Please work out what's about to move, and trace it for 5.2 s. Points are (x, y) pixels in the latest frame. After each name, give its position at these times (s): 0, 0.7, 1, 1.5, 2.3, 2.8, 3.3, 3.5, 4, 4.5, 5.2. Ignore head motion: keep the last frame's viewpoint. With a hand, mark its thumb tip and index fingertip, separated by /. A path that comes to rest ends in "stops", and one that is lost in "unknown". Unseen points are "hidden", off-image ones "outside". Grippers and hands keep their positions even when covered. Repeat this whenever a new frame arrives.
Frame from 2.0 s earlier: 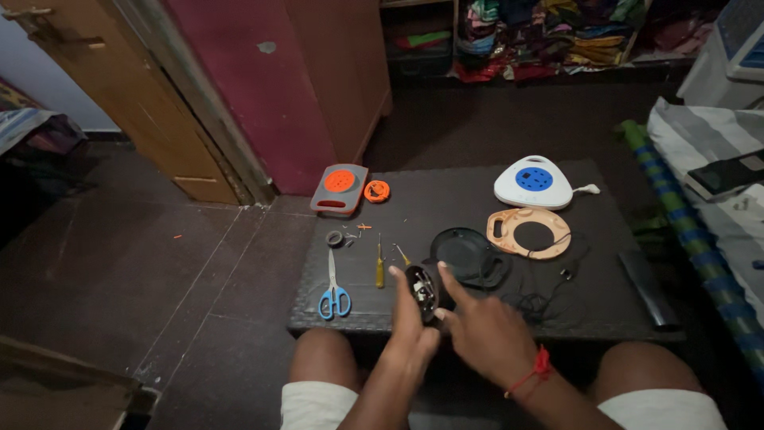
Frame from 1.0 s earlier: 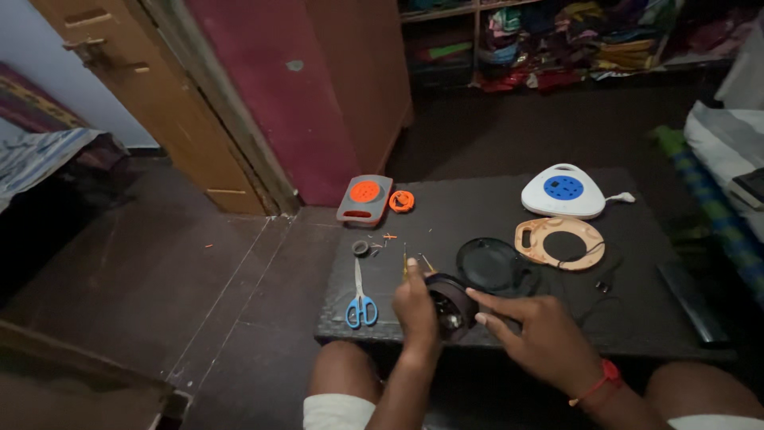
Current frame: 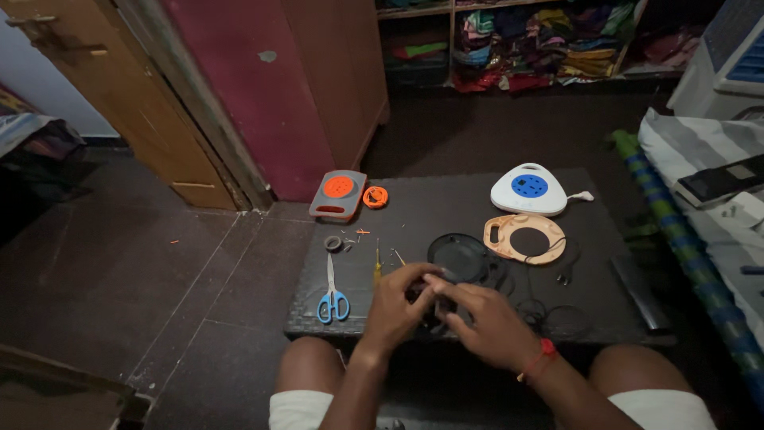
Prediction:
round black cable reel: (432, 305) (381, 304) (371, 305) (384, 305) (432, 325) (415, 297) (452, 314) (453, 322) (450, 305) (468, 337) (467, 311)
black power cord with plug: (543, 308) (541, 306) (519, 304) (527, 277) (497, 236) (497, 236) (509, 233) (511, 233) stops
left hand: (440, 282)/(439, 265) (371, 275)/(374, 263) (357, 279)/(362, 269) (374, 279)/(376, 268) (435, 307)/(440, 286) (393, 270)/(403, 258) (436, 285)/(439, 281) (454, 289)/(453, 288) (420, 281)/(437, 284) (463, 290)/(465, 294) (438, 282)/(461, 276)
right hand: (445, 317)/(431, 275) (547, 310)/(555, 314) (524, 333)/(537, 300) (519, 291)/(520, 298) (463, 316)/(453, 283) (439, 322)/(436, 282) (464, 313)/(448, 277) (465, 316)/(455, 284) (462, 320)/(466, 273) (471, 318)/(464, 298) (483, 302)/(471, 273)

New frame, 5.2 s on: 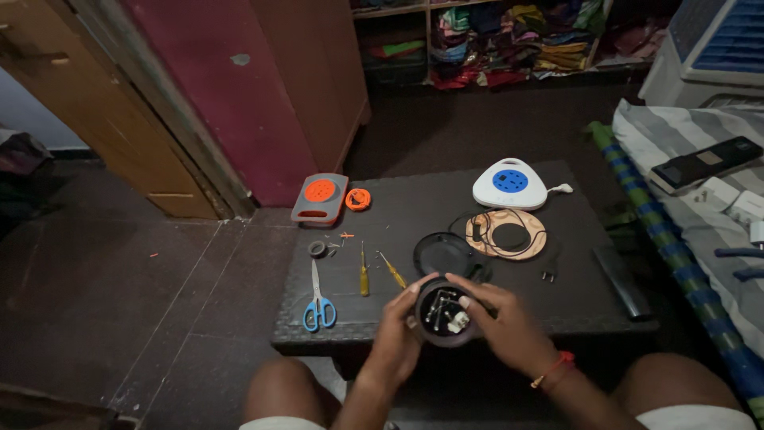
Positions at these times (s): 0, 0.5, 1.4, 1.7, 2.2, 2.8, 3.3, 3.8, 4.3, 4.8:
round black cable reel: (445, 313) (443, 302) (413, 302) (412, 303) (435, 306) (444, 310) (437, 311) (456, 312) (449, 300) (445, 308)
left hand: (415, 285)/(439, 277) (417, 289)/(432, 282) (381, 284)/(395, 273) (380, 285)/(393, 273) (398, 279)/(425, 274) (444, 295)/(434, 270) (421, 288)/(418, 275) (431, 289)/(445, 284) (420, 284)/(438, 278) (420, 285)/(434, 288)
right hand: (461, 302)/(447, 274) (463, 306)/(456, 271) (434, 328)/(434, 285) (438, 323)/(437, 282) (453, 304)/(443, 269) (457, 303)/(450, 278) (446, 310)/(440, 275) (466, 297)/(452, 273) (469, 297)/(455, 263) (464, 303)/(451, 271)

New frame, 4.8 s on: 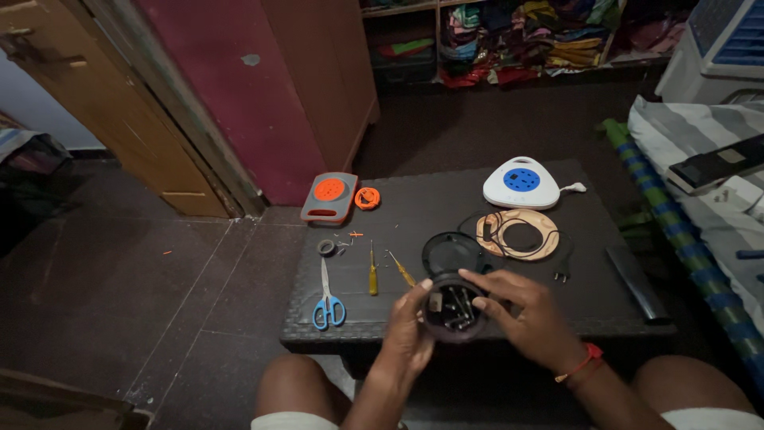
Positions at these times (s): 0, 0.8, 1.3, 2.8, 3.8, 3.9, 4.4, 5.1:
round black cable reel: (452, 307) (442, 297) (449, 313) (424, 295) (436, 296) (440, 295) (451, 307) (457, 285)
black power cord with plug: (494, 239) (489, 241) (488, 241) (488, 248) (491, 249) (493, 250) (500, 257) (514, 248)
left hand: (426, 284)/(441, 287) (415, 278)/(433, 273) (433, 291)/(448, 290) (397, 279)/(410, 271) (405, 286)/(427, 278) (407, 285)/(429, 275) (426, 280)/(441, 281) (437, 266)/(448, 251)
right hand: (471, 303)/(459, 270) (471, 302)/(458, 270) (473, 316)/(450, 279) (478, 308)/(464, 281) (470, 313)/(449, 262) (462, 311)/(450, 261) (466, 295)/(446, 268) (469, 280)/(457, 254)

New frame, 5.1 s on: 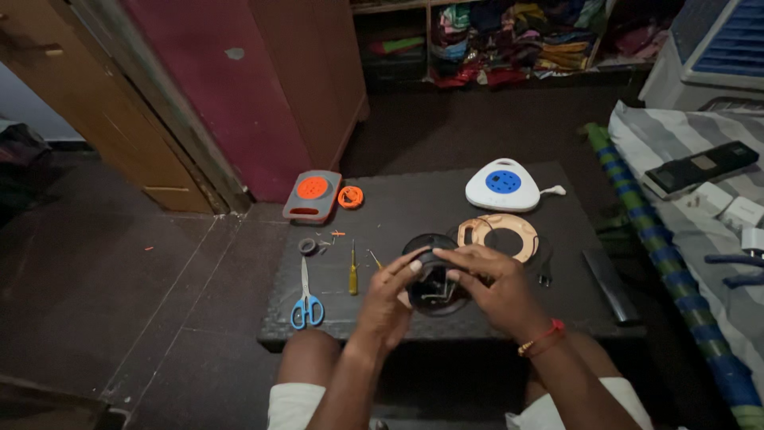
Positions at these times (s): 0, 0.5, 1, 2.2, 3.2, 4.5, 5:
round black cable reel: (436, 283) (424, 274) (428, 301) (421, 328) (429, 312) (415, 313) (424, 316)
black power cord with plug: (492, 248) (476, 247) (467, 254) (462, 256) (458, 253) stops
left hand: (416, 264)/(429, 250) (394, 256)/(412, 248) (404, 282)/(413, 276) (417, 304)/(425, 294) (411, 303)/(422, 286) (397, 295)/(411, 282) (408, 302)/(419, 288)
right hand: (447, 278)/(437, 252) (444, 289)/(437, 246) (448, 303)/(436, 274) (436, 325)/(421, 301) (448, 311)/(437, 281) stops

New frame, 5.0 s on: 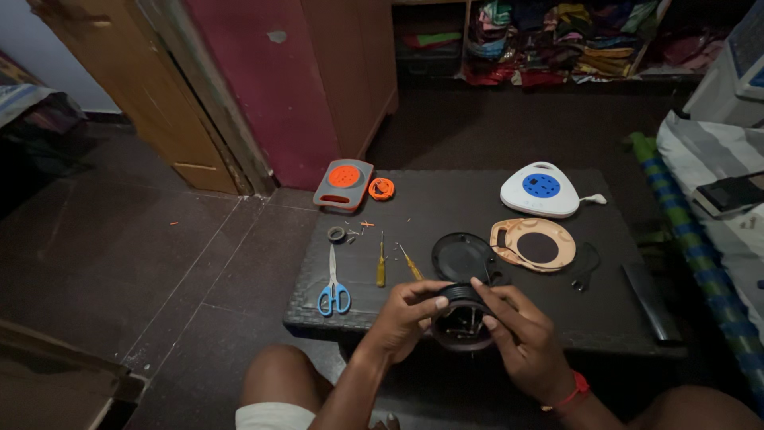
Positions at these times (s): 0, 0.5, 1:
left hand: (446, 302)/(455, 288) (443, 300)/(459, 279) (459, 314)/(468, 299)
right hand: (485, 316)/(474, 281) (483, 319)/(470, 286) (477, 329)/(469, 302)

